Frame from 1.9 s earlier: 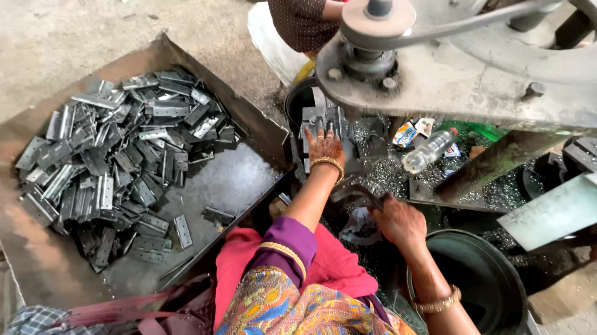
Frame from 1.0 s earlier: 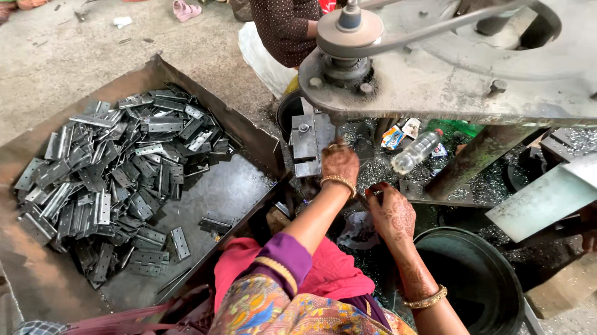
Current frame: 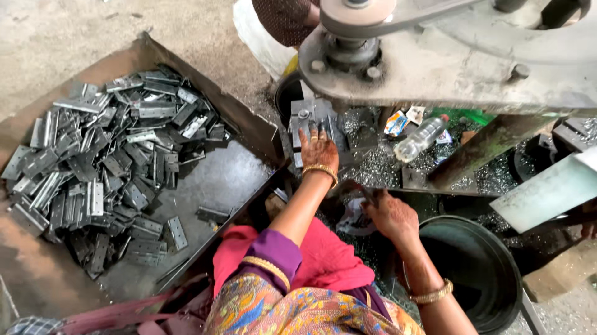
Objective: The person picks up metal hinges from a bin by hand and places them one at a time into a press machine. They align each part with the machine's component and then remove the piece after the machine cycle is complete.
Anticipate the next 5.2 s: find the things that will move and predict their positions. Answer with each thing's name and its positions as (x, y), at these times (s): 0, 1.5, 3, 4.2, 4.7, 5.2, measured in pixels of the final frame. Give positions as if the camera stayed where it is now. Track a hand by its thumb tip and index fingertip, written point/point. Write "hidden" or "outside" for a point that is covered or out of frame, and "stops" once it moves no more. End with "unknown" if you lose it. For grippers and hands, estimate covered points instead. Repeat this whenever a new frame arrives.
steel hinge: (323, 128) (324, 111) (324, 111) (324, 111) hidden hidden
steel hinge: (213, 215) (213, 215) (336, 148) (316, 132) (319, 130) (316, 121)
left hand: (329, 146)/(325, 140) (249, 183)/(250, 171) (348, 177)/(346, 161) (329, 155)/(325, 149) (327, 146)/(325, 141) (327, 140)/(323, 135)
right hand: (369, 209)/(383, 206) (374, 186)/(388, 174) (365, 182)/(376, 175) (370, 221)/(381, 212) (371, 219)/(387, 217) (373, 216)/(386, 209)

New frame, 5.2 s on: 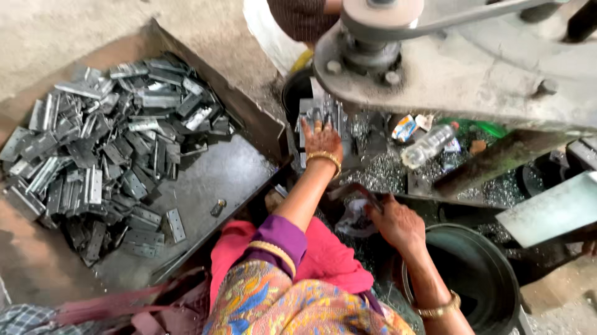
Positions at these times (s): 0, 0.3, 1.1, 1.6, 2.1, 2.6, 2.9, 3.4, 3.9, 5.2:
curved metal press lever: (368, 195) (370, 214) (372, 208) (370, 194) (373, 188) (370, 206) (371, 195) (370, 192) (373, 199) (371, 204)
steel hinge: (326, 119) (326, 126) (329, 118) (347, 155) (349, 144) (331, 133) (329, 130) (327, 119) (327, 121) (313, 122)
left hand: (335, 139)/(330, 133) (336, 148)/(332, 138) (341, 141)/(334, 129) (348, 184)/(344, 170) (347, 151)/(345, 151) (342, 151)/(337, 141) (339, 152)/(336, 143) (339, 144)/(335, 138) (339, 145)/(335, 138) (334, 139)/(332, 126)
right hand: (376, 219)/(389, 212) (370, 228)/(384, 221) (375, 226)/(390, 214) (379, 196)/(392, 184) (380, 190)/(393, 184) (373, 227)/(386, 220) (376, 209)/(392, 204) (376, 214)/(392, 211) (377, 220)/(390, 218) (379, 228)/(394, 223)

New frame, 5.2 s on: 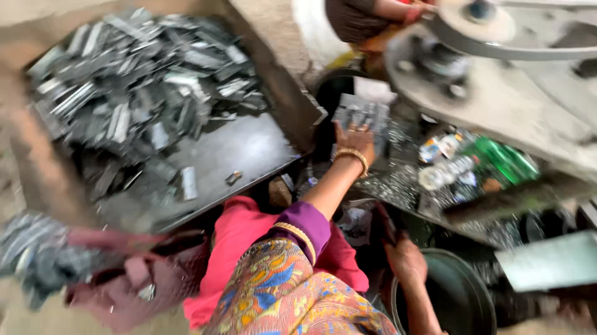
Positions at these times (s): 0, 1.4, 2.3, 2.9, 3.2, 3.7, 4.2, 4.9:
curved metal press lever: (382, 214) (418, 191) (387, 195) (395, 197) (398, 195) (392, 211) (390, 218) (390, 212)
steel hinge: (360, 118) (392, 123) (392, 123) (392, 123) (392, 123) (392, 123) (392, 123) hidden
steel hinge: hidden (176, 181) (257, 183) (390, 121) (420, 160) (409, 150) (405, 133) (406, 139)
left hand: (367, 142)/(368, 129) (215, 182)/(209, 174) (251, 168)/(249, 155) (348, 138)/(354, 131) (382, 183)/(386, 168) (379, 162)/(374, 150) (378, 147)/(372, 136) (375, 155)/(368, 148)

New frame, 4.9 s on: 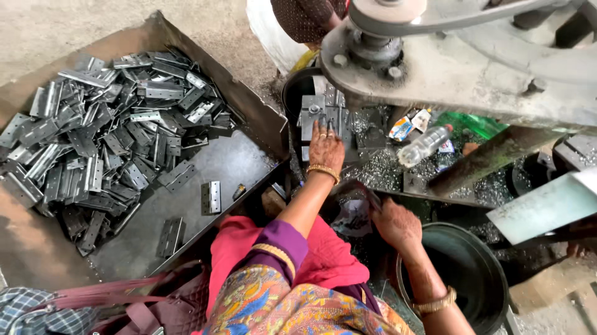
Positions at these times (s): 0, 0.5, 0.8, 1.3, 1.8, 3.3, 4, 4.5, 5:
curved metal press lever: (368, 193) (363, 191) (365, 206) (366, 204) (367, 205) (364, 185) stops
steel hinge: (329, 121) (329, 117) (330, 116) (327, 116) (329, 115) (337, 147) (333, 135) (330, 124) (330, 115)
left hand: (339, 142)/(333, 137) (340, 141)/(332, 136) (335, 136)/(329, 133) (335, 144)/(331, 135) (336, 134)/(332, 124) (341, 160)/(335, 152) (339, 156)/(335, 144) (339, 142)/(334, 135) (337, 138)/(332, 132)
right hand: (371, 213)/(385, 210) (371, 213)/(384, 209) (370, 225)/(383, 223) (368, 227)/(379, 224) (372, 218)/(382, 213) (367, 187)/(378, 179) (369, 207)/(385, 205) stops

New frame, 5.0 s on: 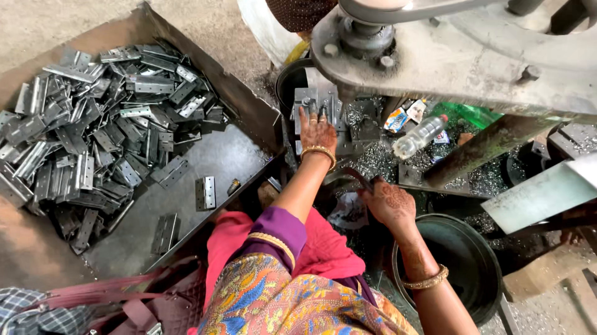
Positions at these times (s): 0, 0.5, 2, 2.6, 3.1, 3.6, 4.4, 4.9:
curved metal press lever: (359, 178) (356, 172) (342, 170) (352, 175) (355, 183) (358, 189) (359, 185) (356, 183)
steel hinge: (205, 193) (205, 193) (197, 180) (326, 134) (321, 125) (318, 117) (316, 114) (316, 112)
left hand: (330, 131)/(326, 125) (332, 130)/(327, 122) (206, 187)/(208, 190) (329, 149)/(324, 135) (333, 144)/(327, 135) (329, 135)/(325, 125) (329, 140)/(322, 131) (327, 144)/(324, 131)
right hand: (363, 198)/(379, 196) (359, 190)/(376, 187) (361, 176)/(375, 173) (361, 181)/(372, 173) (362, 200)/(377, 195) (365, 209)/(378, 206) (362, 202)/(376, 199) (359, 203)/(375, 198)

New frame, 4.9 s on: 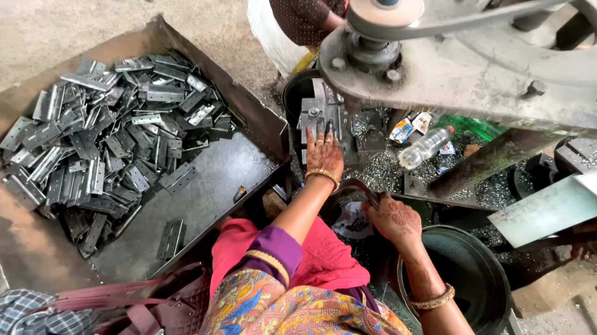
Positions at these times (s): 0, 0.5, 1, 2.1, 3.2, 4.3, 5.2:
curved metal press lever: (366, 191) (369, 194) (367, 188) (368, 191) (366, 190) (370, 211) (371, 198)
steel hinge: (328, 121) (329, 118) (333, 114) (341, 140) (335, 141) (329, 120) (331, 116)
left hand: (337, 151)/(334, 139) (339, 148)/(336, 139) (342, 142)/(338, 131) (352, 149)/(350, 147) (346, 159)/(339, 157) (339, 142)/(335, 134) (344, 141)/(338, 127)
right hand: (368, 211)/(384, 207) (371, 215)/(387, 215) (373, 211)/(388, 209) (376, 182)/(384, 177) (371, 199)/(384, 188) (373, 227)/(386, 223) (375, 217)/(391, 212)

